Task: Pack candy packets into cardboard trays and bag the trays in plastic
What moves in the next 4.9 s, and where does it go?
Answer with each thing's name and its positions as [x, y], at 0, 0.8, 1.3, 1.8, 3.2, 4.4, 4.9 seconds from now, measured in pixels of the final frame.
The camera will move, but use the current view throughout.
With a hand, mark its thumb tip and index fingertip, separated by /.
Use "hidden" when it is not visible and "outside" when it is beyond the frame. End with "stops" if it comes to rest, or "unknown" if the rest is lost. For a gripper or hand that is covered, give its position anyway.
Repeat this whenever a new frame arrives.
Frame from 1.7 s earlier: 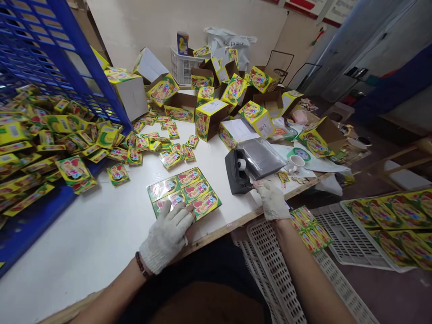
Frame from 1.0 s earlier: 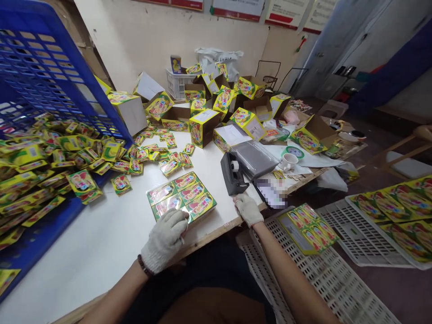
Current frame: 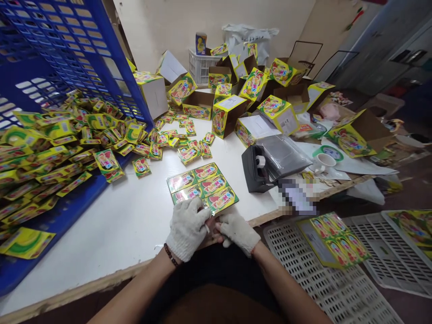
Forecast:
plastic-wrapped tray of candy: [203, 190] [201, 194] [203, 196] [205, 183] [204, 183] [176, 208] [173, 202]
left hand: [210, 217]/[207, 219] [182, 229]/[190, 219] [193, 229]/[198, 229] [201, 218]/[210, 213] [216, 205]/[212, 207] [153, 208]/[144, 199] [199, 222]/[196, 206]
right hand: [212, 220]/[216, 227] [215, 221]/[205, 209] [256, 198]/[250, 187] unknown

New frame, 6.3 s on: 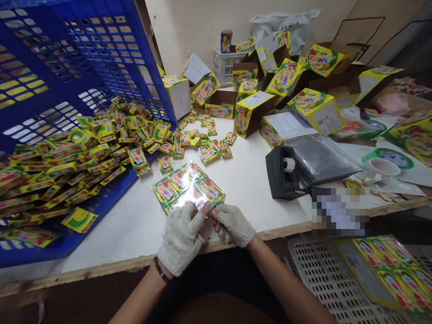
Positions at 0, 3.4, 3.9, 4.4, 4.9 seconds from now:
yellow cardboard tray: [254, 113] [226, 144] [205, 205] [218, 202] [218, 202]
bunch of candy packets: hidden [193, 144] [193, 144] [211, 148] [210, 156]
right hand: [209, 210]/[214, 221] [224, 134]/[226, 139] [212, 172]/[208, 175] [223, 155]/[217, 141] [220, 159]/[216, 153]

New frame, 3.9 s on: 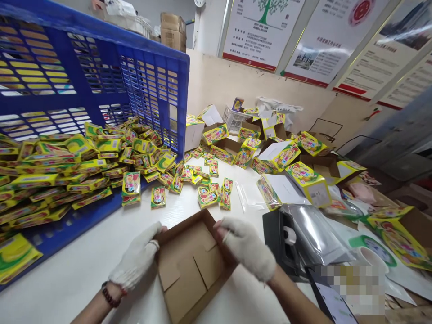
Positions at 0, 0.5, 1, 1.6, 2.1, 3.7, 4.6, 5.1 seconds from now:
yellow cardboard tray: [194, 265] [218, 289] stops
bunch of candy packets: [209, 195] [215, 194] [215, 205] [212, 214] [213, 208] [221, 197] [205, 293] [198, 292]
left hand: [158, 244]/[166, 231] [207, 201]/[205, 194] [200, 209]/[207, 207] [204, 205]/[201, 197] [217, 191]/[224, 191] [193, 185]/[196, 183] [171, 272]/[182, 263] [198, 318]/[196, 321]
right hand: [219, 231]/[212, 231] [223, 202]/[220, 185] [221, 208]/[218, 200] [216, 224]/[212, 213] [212, 220]/[215, 205] [220, 210]/[222, 191] [216, 286]/[219, 280] [199, 271]/[199, 272]

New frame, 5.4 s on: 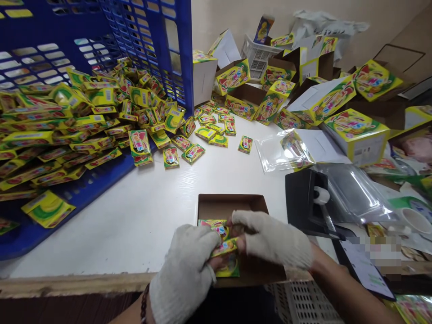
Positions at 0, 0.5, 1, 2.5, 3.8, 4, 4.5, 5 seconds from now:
bunch of candy packets: [223, 248] [215, 228] [213, 224] [213, 240] stops
small stack of candy packets: [140, 147] [140, 147] [140, 147] [218, 208] [210, 210] stops
yellow-green candy packet: [171, 157] [171, 157] [171, 157] [142, 160] [146, 166] [146, 166] [166, 186] [160, 186]
yellow-green candy packet: hidden hidden hidden [190, 155] [190, 155] [190, 155] [187, 154] [209, 161]
left hand: [223, 254]/[218, 257] [246, 280]/[227, 249] [233, 267]/[238, 243] [174, 171]/[157, 158] [239, 301]/[226, 277] [191, 208]/[195, 208] [169, 196]/[163, 182] [164, 193]/[159, 180]
right hand: [230, 239]/[227, 235] [223, 208]/[217, 206] [225, 215]/[219, 214] [226, 212]/[219, 204] [223, 208]/[221, 207] [220, 218]/[219, 216] [189, 161]/[190, 156] [214, 170]/[210, 158]

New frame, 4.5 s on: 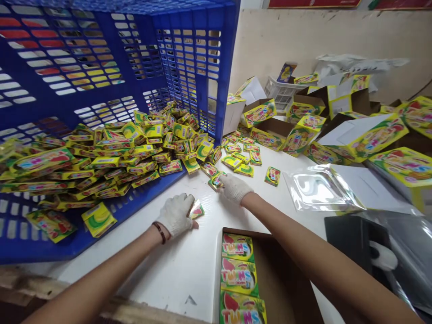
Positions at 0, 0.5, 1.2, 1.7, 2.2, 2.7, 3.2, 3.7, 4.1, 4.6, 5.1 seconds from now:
yellow cardboard tray: [263, 283] [263, 283] [263, 283] [263, 283] [263, 283] [263, 283] [263, 283] [263, 283] [263, 283] [263, 283] [255, 288]
yellow-green candy packet: [195, 211] [192, 211] [278, 294] [287, 285] hidden hidden hidden hidden hidden hidden hidden
yellow-green candy packet: [217, 181] [236, 189] [276, 316] [279, 317] stops
yellow-green candy packet: [209, 169] [209, 169] [209, 169] [209, 169] [209, 169] [209, 169] [212, 167] [233, 183] [283, 249] [273, 245] [269, 248]
left hand: [196, 221]/[191, 205] [193, 218]/[189, 204] [273, 299]/[256, 253] [276, 296]/[258, 246] outside [257, 297]/[253, 287] [222, 178]/[225, 174] [253, 196]/[239, 173] [272, 268]/[263, 261] [273, 279]/[277, 272] [282, 287]/[283, 271]
right hand: [218, 187]/[218, 182] [241, 199]/[237, 186] [289, 318]/[271, 296] [282, 282]/[276, 274] unknown

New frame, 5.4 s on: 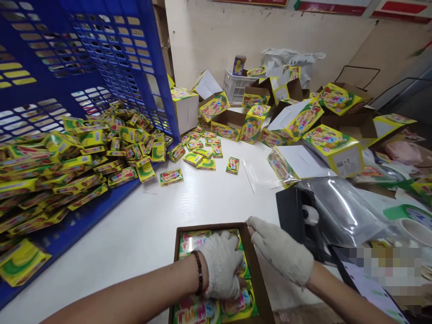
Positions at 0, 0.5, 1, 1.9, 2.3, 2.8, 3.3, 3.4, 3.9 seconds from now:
yellow-green candy packet: [171, 176] [176, 177] [184, 198] [232, 257] [244, 271] [238, 264] [233, 267] stops
yellow-green candy packet: [233, 166] [231, 162] [240, 296] [236, 303] [241, 304] stops
yellow-green candy packet: [206, 164] [206, 164] [206, 164] [206, 164] [206, 164] [204, 164] [224, 212] [236, 237] [225, 241]
left hand: [248, 286]/[237, 265] [170, 181]/[173, 175] [185, 210]/[178, 191] [219, 271]/[224, 253] [234, 275]/[238, 268] [244, 292]/[238, 290] [224, 226]/[221, 204] [221, 238]/[230, 237] [207, 251]/[213, 252]
right hand: [251, 229]/[243, 232] [226, 165]/[235, 162] [267, 309]/[247, 294] outside [240, 218]/[238, 218] [205, 172]/[208, 166] [236, 222]/[231, 214] [257, 223]/[251, 218] [234, 246]/[230, 241]

